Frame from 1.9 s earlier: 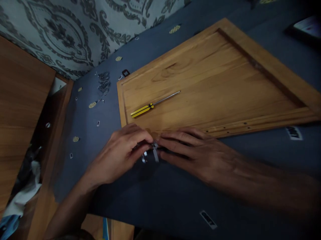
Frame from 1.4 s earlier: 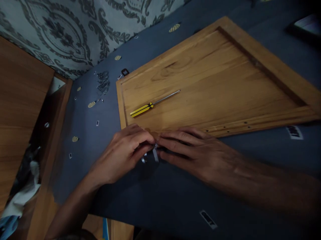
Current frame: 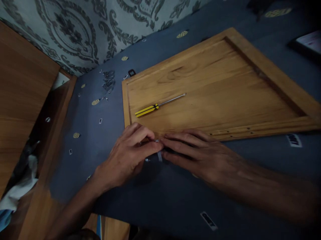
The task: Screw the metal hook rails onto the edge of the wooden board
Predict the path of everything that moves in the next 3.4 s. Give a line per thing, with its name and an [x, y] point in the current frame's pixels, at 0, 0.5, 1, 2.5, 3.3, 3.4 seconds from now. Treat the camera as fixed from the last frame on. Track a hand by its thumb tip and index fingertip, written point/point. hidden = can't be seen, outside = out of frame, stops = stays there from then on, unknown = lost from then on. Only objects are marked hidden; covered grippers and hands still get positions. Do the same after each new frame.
left hand: [149, 145]/[162, 148] [147, 144]/[156, 149] [148, 144]/[158, 150] [144, 141]/[156, 142] [134, 128]/[143, 128] [131, 118]/[137, 118]
right hand: [177, 154]/[160, 155] [179, 155]/[160, 155] [179, 155]/[159, 155] [178, 154]/[159, 154] [184, 154]/[159, 154] [187, 153]/[159, 153]

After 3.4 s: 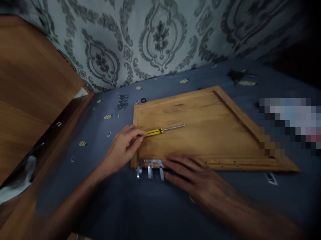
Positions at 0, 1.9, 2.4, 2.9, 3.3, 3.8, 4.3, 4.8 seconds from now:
yellow and black screwdriver: [161, 131] hidden hidden hidden [151, 149] [149, 147] [145, 145] [151, 147]
right hand: [185, 176]/[160, 172] [179, 175]/[161, 173] [178, 175]/[162, 173] [179, 175]/[162, 173] [179, 177]/[161, 172] stops

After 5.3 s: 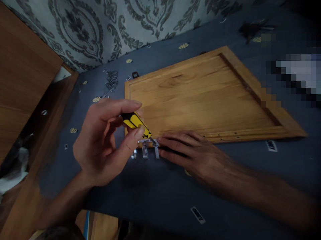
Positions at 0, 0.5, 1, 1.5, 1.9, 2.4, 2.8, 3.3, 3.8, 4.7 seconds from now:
yellow and black screwdriver: [141, 125] [141, 126] [142, 125] [141, 125] [142, 128] [142, 126] [141, 126] [134, 125] [138, 126] [141, 125]
left hand: [143, 128]/[147, 102] [142, 129]/[147, 100] [143, 128]/[164, 101] [146, 132]/[156, 99] [152, 133]/[157, 102] [146, 134]/[154, 102] [150, 133]/[159, 102] [141, 127]/[136, 97] [150, 133]/[149, 102] [148, 131]/[150, 98]

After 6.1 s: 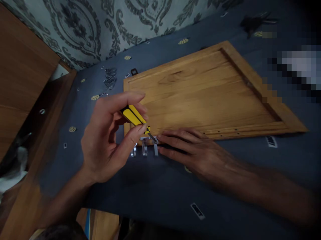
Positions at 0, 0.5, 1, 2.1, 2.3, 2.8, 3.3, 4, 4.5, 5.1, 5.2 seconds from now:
yellow and black screwdriver: [139, 121] [135, 122] [135, 121] [135, 124] [134, 120] [134, 121] [134, 122] [127, 121] [127, 121] [132, 122] [133, 122]
left hand: [144, 128]/[153, 95] [145, 128]/[152, 98] [144, 128]/[151, 98] [164, 164]/[167, 115] [157, 152]/[165, 110] [140, 128]/[158, 92] [136, 129]/[154, 91] [128, 119]/[154, 90] unknown

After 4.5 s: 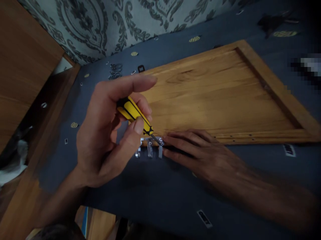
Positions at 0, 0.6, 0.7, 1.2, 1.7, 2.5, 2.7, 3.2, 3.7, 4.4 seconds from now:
yellow and black screwdriver: [142, 121] [146, 121] [147, 121] [150, 125] [148, 123] [149, 124] [148, 124] [147, 127] [146, 125] [153, 126]

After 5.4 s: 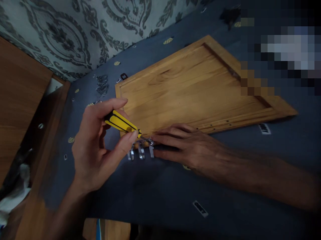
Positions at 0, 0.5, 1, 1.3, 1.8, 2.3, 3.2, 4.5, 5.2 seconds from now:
yellow and black screwdriver: [130, 127] [124, 126] [129, 127] [132, 128] [132, 128] [131, 129] [125, 127] [132, 132] [118, 132]
left hand: [135, 132]/[129, 98] [124, 130]/[115, 91] [130, 132]/[125, 97] [136, 133]/[135, 100] [138, 134]/[132, 100] [137, 135]/[132, 99] [128, 131]/[122, 98] [138, 137]/[134, 106] [126, 134]/[106, 105]

